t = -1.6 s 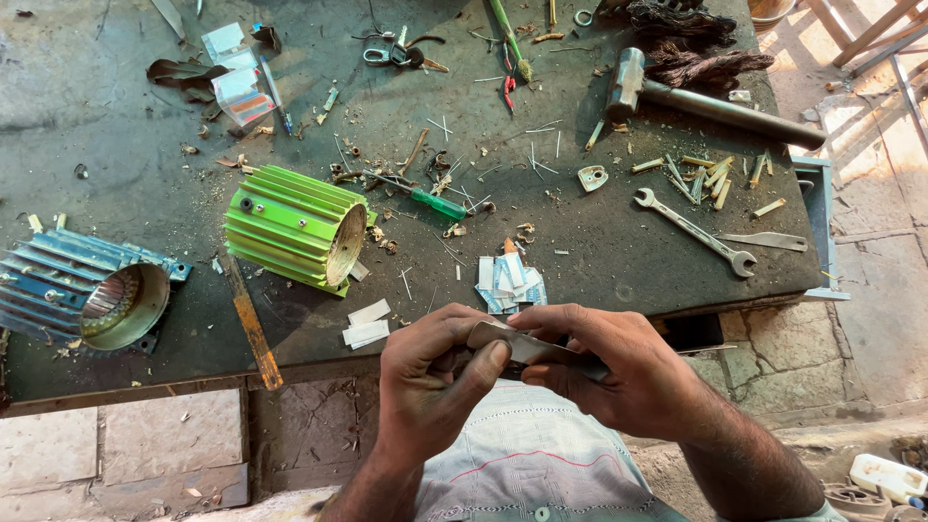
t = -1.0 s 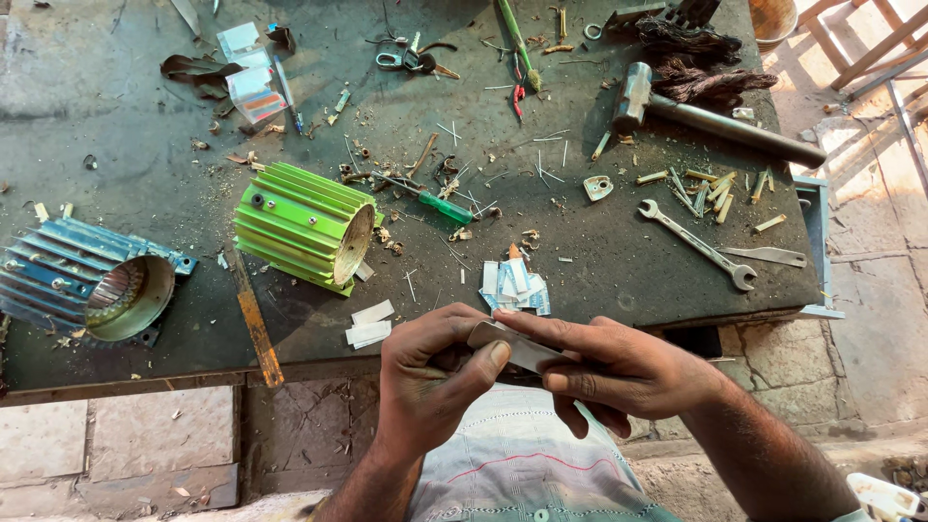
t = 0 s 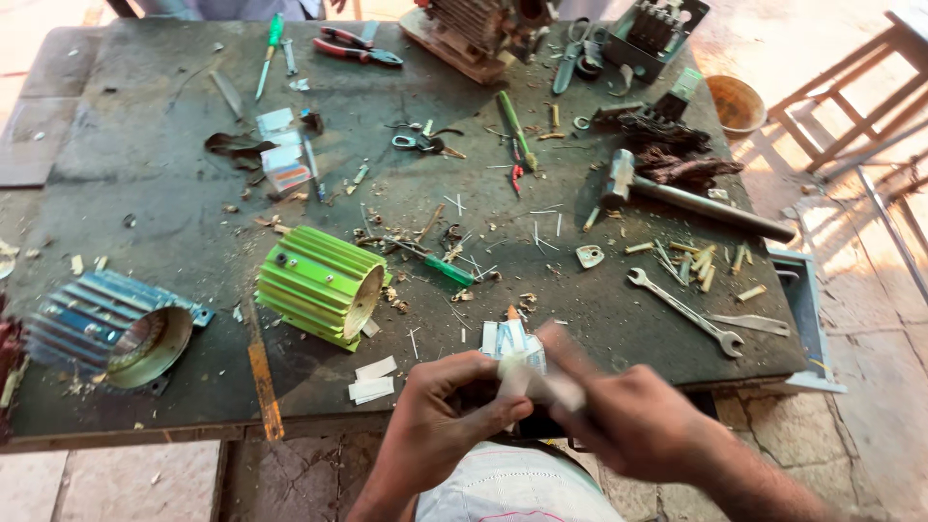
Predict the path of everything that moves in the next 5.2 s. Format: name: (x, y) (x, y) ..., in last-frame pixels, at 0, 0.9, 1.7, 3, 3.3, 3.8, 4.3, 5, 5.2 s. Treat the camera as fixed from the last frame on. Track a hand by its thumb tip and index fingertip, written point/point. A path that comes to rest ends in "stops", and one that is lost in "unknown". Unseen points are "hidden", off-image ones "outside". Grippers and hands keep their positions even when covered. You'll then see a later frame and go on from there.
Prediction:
flat metal blade: (548, 387) (600, 339) (617, 368) (550, 357) (551, 363) (574, 376) (556, 335) (612, 339) (625, 345)
white insulation paper strip: (513, 377) (531, 370) (539, 384) (550, 377) (543, 405) (564, 418) (538, 376) (515, 339) (528, 339)
left hand: (521, 401)/(521, 389) (526, 381)/(523, 364) (534, 395)/(527, 379) (536, 371)/(531, 365) (534, 386)/(535, 379) (502, 335)/(505, 341) (538, 365)/(536, 357) (506, 335)/(512, 324) (516, 332)/(529, 324)
right hand: (562, 402)/(564, 310) (554, 367)/(539, 359) (556, 387)/(556, 383) (572, 364)/(549, 366) (562, 380)/(549, 380) (580, 393)/(566, 400) (552, 350)/(549, 360) (619, 346)/(605, 353) (580, 351)/(591, 343)

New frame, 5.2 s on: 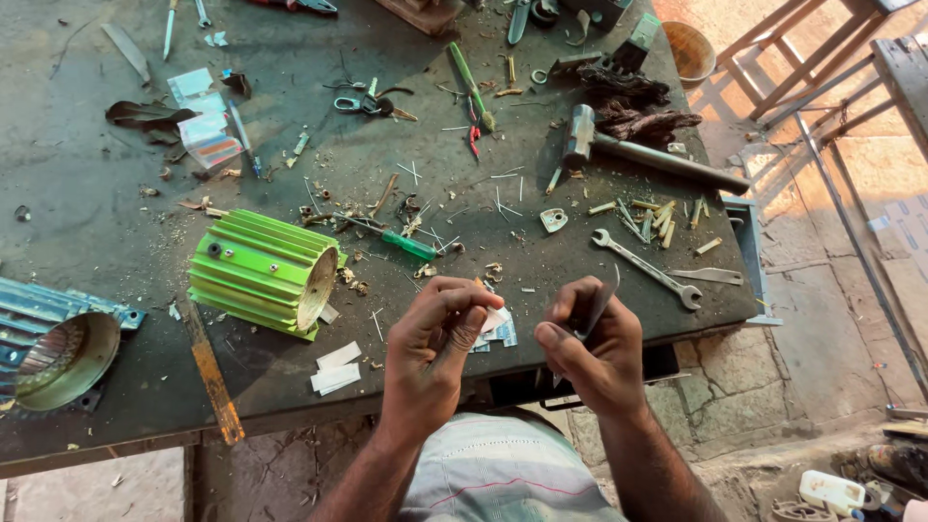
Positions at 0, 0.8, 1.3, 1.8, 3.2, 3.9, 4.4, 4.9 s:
flat metal blade: (592, 316) (540, 337) (512, 332) (528, 390) (525, 290) (507, 324) (476, 334) (449, 362)
white insulation paper strip: (493, 319) (483, 339) (490, 332) (496, 379) (503, 296) hidden hidden hidden
white insulation paper strip: (335, 377) (335, 377) (335, 377) (335, 377) hidden (301, 374) (280, 379) (255, 367)
left hand: (480, 313)/(493, 303) (509, 371)/(495, 364) (500, 354)/(485, 367) (517, 411)/(508, 410) (396, 306)/(393, 291) (318, 390)/(298, 370) (303, 378)/(286, 374) (273, 372)/(265, 380)
right hand: (547, 326)/(557, 317) (512, 350)/(510, 348) (518, 364)/(512, 294) (520, 395)/(474, 370) (515, 302)/(522, 270) (493, 317)/(493, 289) (464, 328)/(465, 301) (438, 362)/(442, 329)

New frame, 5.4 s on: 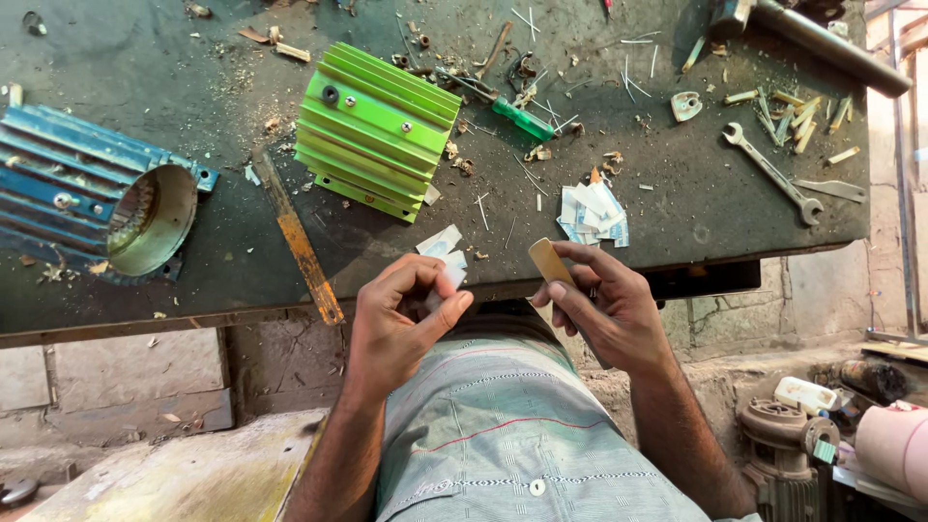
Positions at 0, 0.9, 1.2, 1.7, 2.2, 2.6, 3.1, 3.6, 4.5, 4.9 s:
flat metal blade: (560, 283) (495, 310) (502, 323) (502, 322) (493, 325) (504, 332) (495, 339) (542, 261) (560, 283) (582, 318)
white insulation paper strip: (448, 280) hidden hidden hidden hidden (446, 357) (462, 377) (479, 313) (496, 380) (500, 362)
left hand: (468, 299)/(450, 294) (479, 330)/(471, 300) (470, 332)/(470, 309) (467, 323)/(468, 308) (469, 326)/(470, 317) (471, 327)/(473, 315) (481, 350)/(488, 334) (475, 323)/(465, 306) (491, 361)/(489, 350) (499, 371)/(492, 354)
right hand: (559, 288)/(550, 249) (510, 336)/(496, 282) (505, 344)/(489, 295) (502, 348)/(481, 288) (521, 357)/(470, 285) (525, 382)/(472, 286) (543, 374)/(491, 311) (510, 310)/(493, 304) (520, 353)/(518, 351) (521, 361)/(528, 348)

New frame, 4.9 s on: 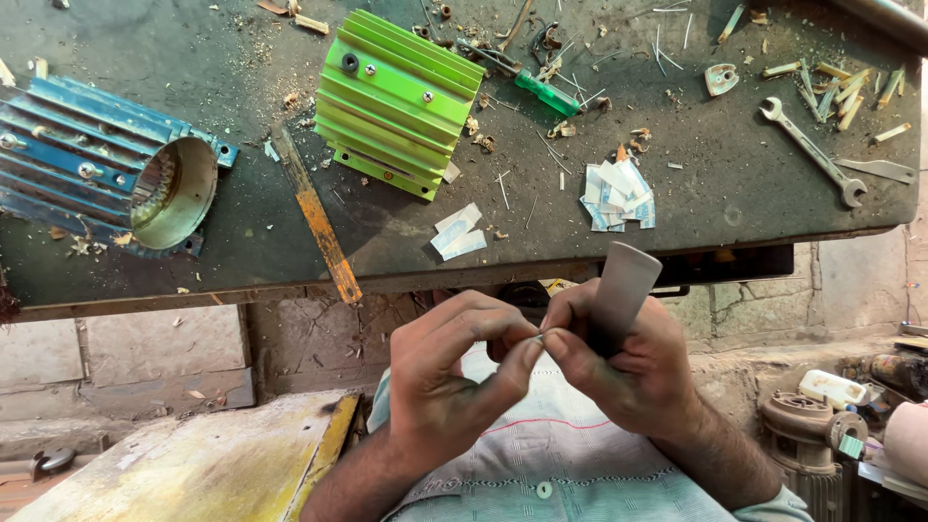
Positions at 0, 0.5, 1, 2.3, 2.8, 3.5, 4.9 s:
flat metal blade: (619, 297) (553, 306) hidden (586, 301) (642, 341) (695, 298) hidden
white insulation paper strip: (538, 338) (534, 343) (529, 350) (494, 336) (586, 345) (666, 314) (755, 343)
left hand: (535, 348)/(529, 330) (526, 351)/(514, 342) (503, 361)/(494, 355) (481, 331)/(485, 314) (613, 359)/(587, 305) (679, 333)/(668, 340) (772, 374)/(744, 379)
right hand: (555, 340)/(561, 327) (552, 318)/(544, 307) (546, 305)/(530, 303) (517, 335)/(520, 305) (614, 369)/(623, 355) (710, 335)/(696, 265) (833, 350)/(805, 275)

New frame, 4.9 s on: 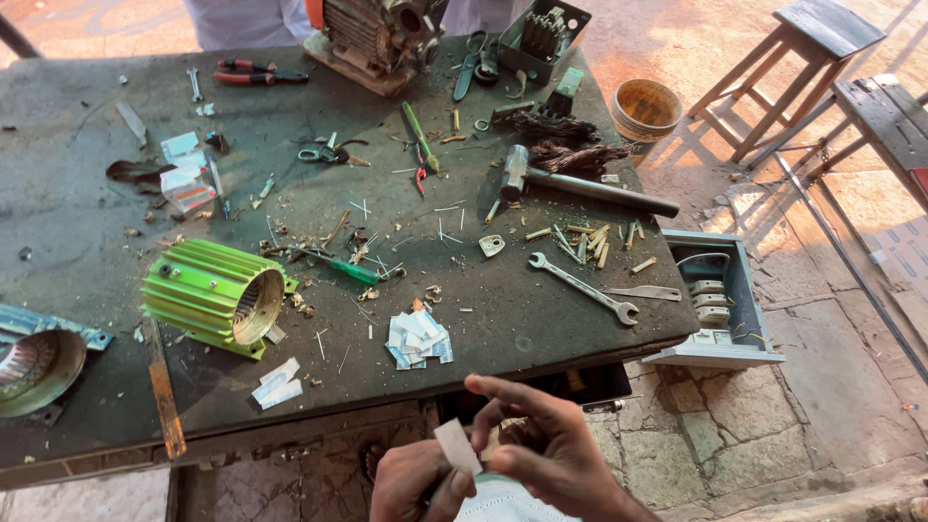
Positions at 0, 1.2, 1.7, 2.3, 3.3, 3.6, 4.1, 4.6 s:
flat metal blade: hidden (478, 353) (461, 349) (425, 383) (418, 388) (354, 383) (330, 382) (317, 399)
white insulation paper strip: (458, 447) (304, 404) (248, 380) (271, 393) (299, 380) (284, 390) hidden hidden
left hand: (467, 475)/(461, 485) (290, 384)/(301, 369) (236, 364)/(262, 353) (271, 376)/(292, 379) (296, 365)/(306, 362) (287, 377)/(305, 375) (301, 396)/(308, 390) (296, 405)/(307, 401)
right hand: (497, 441)/(482, 379) (484, 352)/(488, 308) (470, 330)/(454, 300) (435, 349)/(417, 330) (402, 343)/(392, 328) (357, 389)/(353, 360) (338, 409)/(332, 360) (326, 423)/(318, 375)

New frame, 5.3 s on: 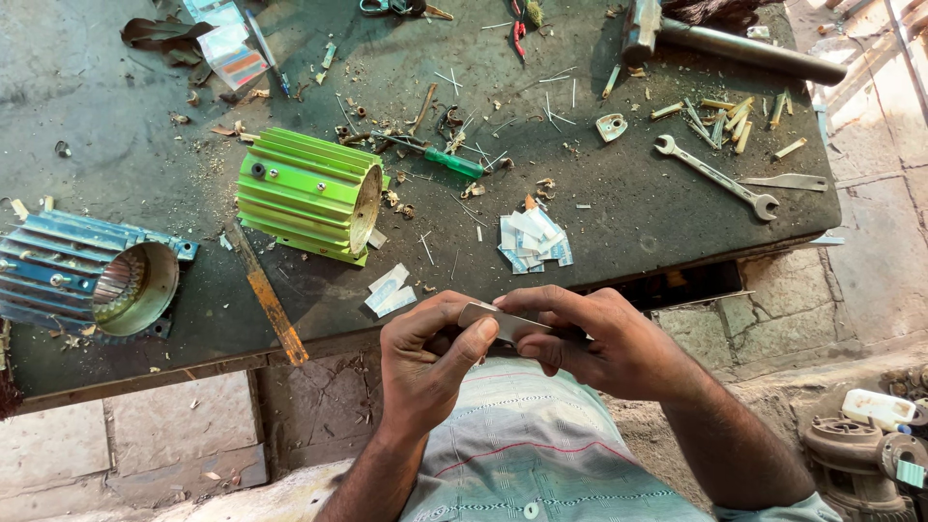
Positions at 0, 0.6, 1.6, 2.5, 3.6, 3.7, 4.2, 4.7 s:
flat metal blade: (510, 326) (533, 346) (581, 270) (619, 328) (530, 363) (549, 355) (630, 349) (616, 362)
white insulation paper strip: hidden (488, 365) (504, 335) (524, 363) (533, 381) (524, 384) (534, 376) (528, 368)
left hand: (486, 325)/(494, 321) (494, 334)/(504, 333) (500, 335)/(494, 317) (526, 375)/(516, 355) (519, 387)/(514, 381) (515, 384)/(510, 374) (520, 379)/(516, 366) (524, 373)/(517, 358)
right hand: (524, 355)/(503, 303) (538, 413)/(497, 301) (566, 303)/(529, 307) (537, 365)/(538, 352) (539, 390)/(528, 367) (531, 396)/(534, 362) (555, 379)/(541, 364) (540, 369)/(541, 355)

